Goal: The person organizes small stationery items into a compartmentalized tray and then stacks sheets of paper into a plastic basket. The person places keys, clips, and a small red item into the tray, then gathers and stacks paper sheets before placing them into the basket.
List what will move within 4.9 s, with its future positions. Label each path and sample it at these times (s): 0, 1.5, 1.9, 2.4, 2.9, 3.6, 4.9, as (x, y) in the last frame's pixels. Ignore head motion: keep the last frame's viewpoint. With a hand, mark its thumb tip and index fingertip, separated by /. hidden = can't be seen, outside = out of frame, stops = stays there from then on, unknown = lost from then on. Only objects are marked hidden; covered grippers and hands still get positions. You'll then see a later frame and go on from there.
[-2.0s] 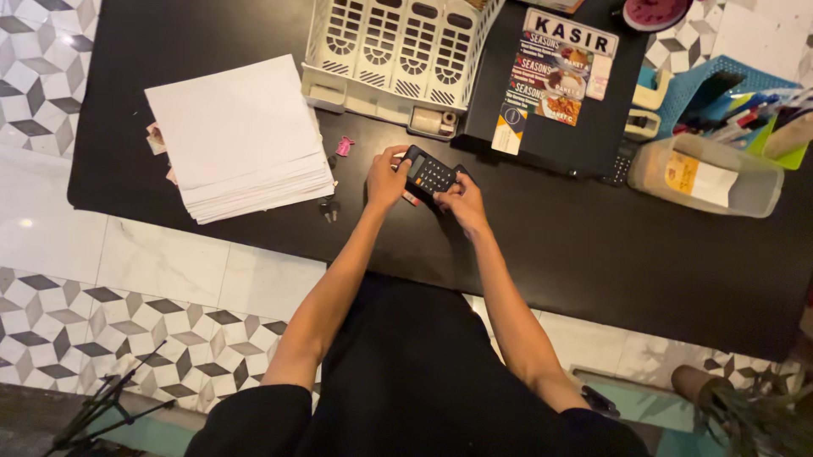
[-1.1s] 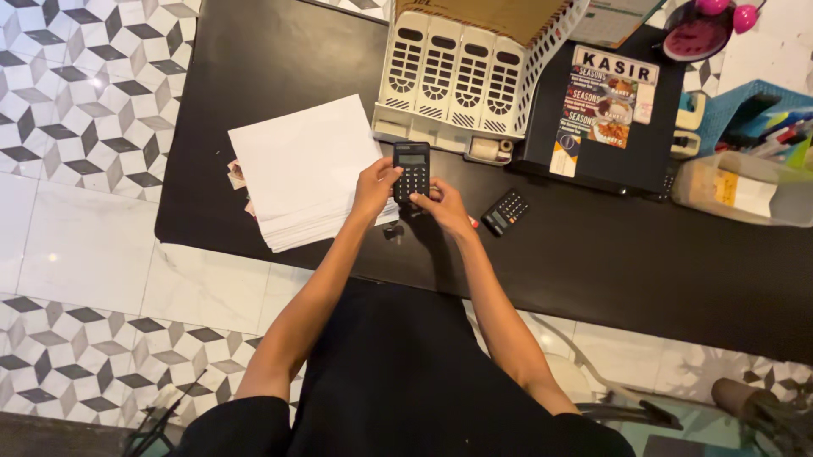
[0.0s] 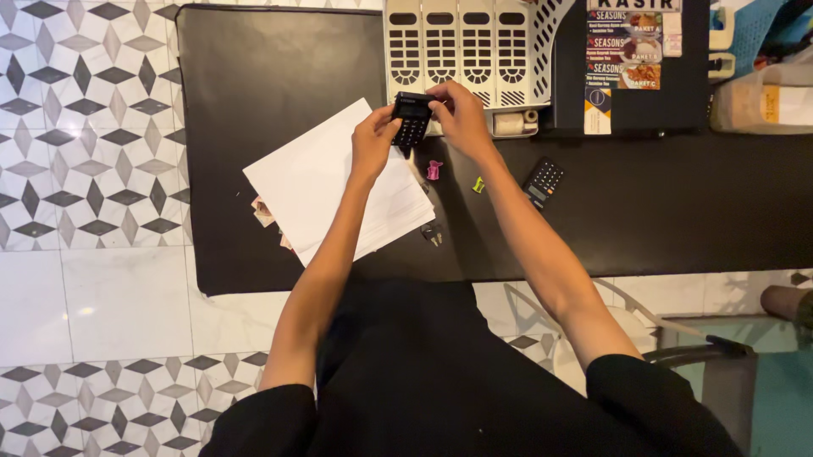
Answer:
black pocket calculator: (542, 183) (542, 183) (542, 183) (542, 183) (542, 183) (535, 185) (513, 172)
left hand: (398, 121)/(397, 105) (395, 146)/(390, 132) (391, 148)/(390, 136) (412, 160)/(417, 149) (475, 180)/(478, 170) (528, 196)/(518, 178) (502, 183)/(501, 176)
right hand: (432, 104)/(431, 95) (424, 115)/(423, 105) (431, 117)/(432, 104) (461, 156)/(461, 147) (544, 194)/(551, 192) (536, 205)/(540, 196) (504, 182)/(505, 181)

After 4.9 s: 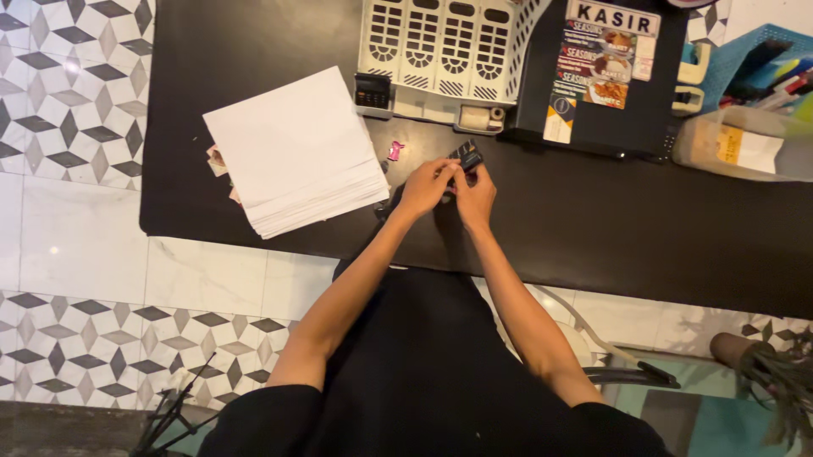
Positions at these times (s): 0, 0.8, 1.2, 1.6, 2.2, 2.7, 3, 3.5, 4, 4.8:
black pocket calculator: (466, 159) (394, 77) (372, 79) (368, 78) (369, 77) (370, 78) stops
left hand: (453, 167)/(456, 163) (350, 83)/(349, 65) (351, 84)/(353, 72) (352, 81)/(355, 70) (352, 77)/(356, 69) (351, 77)/(355, 69) (351, 90)/(354, 70) (354, 103)/(350, 78) (356, 112)/(354, 94) (352, 129)/(346, 101)
right hand: (457, 168)/(461, 170) (402, 83)/(403, 69) (383, 90)/(383, 75) (378, 93)/(378, 79) (379, 94)/(382, 83) (382, 92)/(386, 84) (381, 90)/(385, 82) (385, 92)/(390, 72) (390, 99)/(389, 75) (408, 109)/(408, 90)

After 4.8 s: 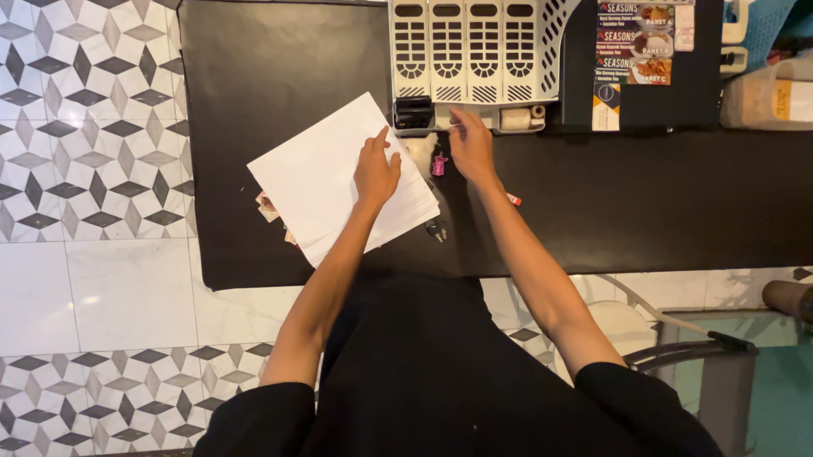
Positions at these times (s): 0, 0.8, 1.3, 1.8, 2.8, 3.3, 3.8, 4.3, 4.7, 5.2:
stack of white paper sheets: (340, 179) (343, 187) (334, 191) (317, 191) (305, 187) stops
bunch of black-headed keys: (433, 228) (433, 228) (433, 228) (433, 228) (433, 228) (429, 232) (452, 216) (458, 180) (455, 166) (459, 160)
left hand: (396, 156)/(387, 129) (438, 225)/(443, 193) (422, 223)/(429, 206) (412, 223)/(415, 211) (453, 246)/(440, 233) (436, 241)/(432, 238) (468, 226)/(462, 216) (455, 180)/(452, 169) (459, 170)/(450, 157) (464, 163)/(454, 146)
right hand: (454, 129)/(452, 109) (464, 206)/(463, 192) (470, 222)/(467, 207) (478, 233)/(473, 218) (486, 238)/(477, 224) (485, 238)/(475, 227) (484, 212)/(469, 202) (471, 185)/(466, 178) (462, 169)/(460, 165) (466, 162)/(460, 156)

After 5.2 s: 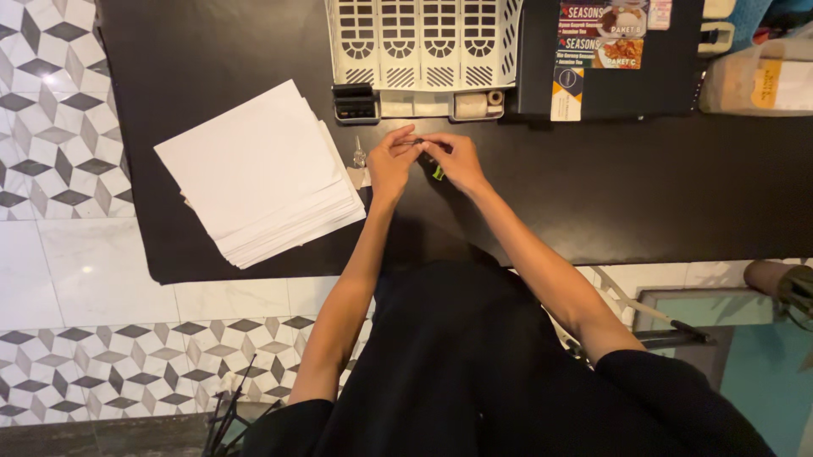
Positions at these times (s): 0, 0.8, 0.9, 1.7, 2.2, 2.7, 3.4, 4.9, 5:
bunch of black-headed keys: (420, 142) (424, 108) (421, 104) (417, 107) (418, 103) (418, 103) (425, 103) stops
left hand: (422, 147)/(412, 128) (396, 143)/(397, 134) (394, 146)/(395, 138) (389, 164)/(392, 156) (387, 169)/(389, 160) (384, 170)/(389, 161) (385, 178)/(388, 169) stops
right hand: (425, 145)/(420, 138) (432, 109)/(436, 102) (430, 105)/(433, 101) (427, 112)/(424, 104) (422, 116)/(423, 106) (425, 111)/(423, 106) (447, 142)/(442, 134) (444, 128)/(444, 117) (451, 137)/(449, 128)

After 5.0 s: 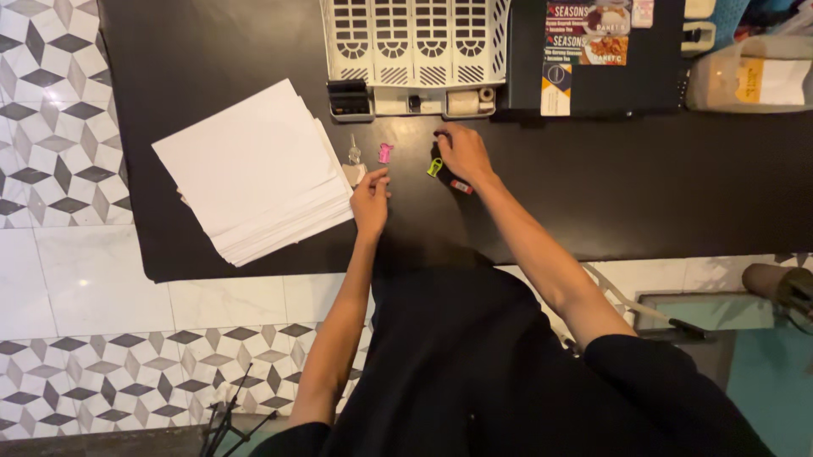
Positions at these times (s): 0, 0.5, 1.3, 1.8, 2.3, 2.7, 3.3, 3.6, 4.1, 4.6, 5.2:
bunch of black-headed keys: hidden (384, 210) (385, 208) (421, 197) (425, 176) (425, 156) (416, 125) (419, 119) (421, 120) (422, 121) (435, 121)
left hand: (383, 182)/(385, 172) (361, 207)/(357, 196) (390, 220)/(385, 219) (424, 200)/(417, 196) (416, 178)/(411, 173) (422, 159)/(416, 154) (413, 129)/(407, 131) (421, 121)/(413, 124) (425, 123)/(416, 124) (421, 126)/(413, 124) (395, 152)/(394, 147)
right hand: (442, 139)/(440, 131) (459, 192)/(462, 178) (465, 211)/(467, 179) (431, 210)/(427, 181) (432, 182)/(427, 176) (432, 158)/(432, 155) (446, 143)/(441, 137) (457, 169)/(451, 164) (457, 175)/(450, 170) (453, 175)/(447, 169) (447, 176)/(441, 172)

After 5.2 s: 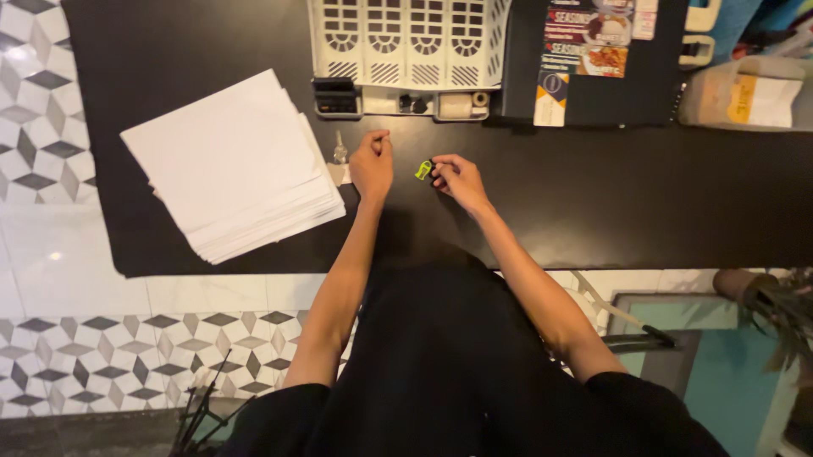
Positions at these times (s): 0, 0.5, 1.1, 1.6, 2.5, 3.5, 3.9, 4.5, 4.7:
small black-headed key: (362, 193) (362, 193) (364, 200) (389, 204) (430, 163) (422, 123) stops
left hand: (386, 139)/(385, 134) (349, 185)/(337, 175) (370, 198)/(358, 193) (397, 191)/(390, 191) (434, 173)/(431, 161) (416, 132)/(412, 128) (414, 118)/(411, 116) (412, 125)/(410, 116) (420, 130)/(419, 113)
right hand: (439, 165)/(433, 161) (429, 173)/(423, 169) (447, 179)/(440, 174) (451, 184)/(443, 179) (435, 158)/(433, 147) (447, 132)/(439, 129) (437, 154)/(429, 151) (438, 166)/(430, 163) (438, 164)/(430, 162)

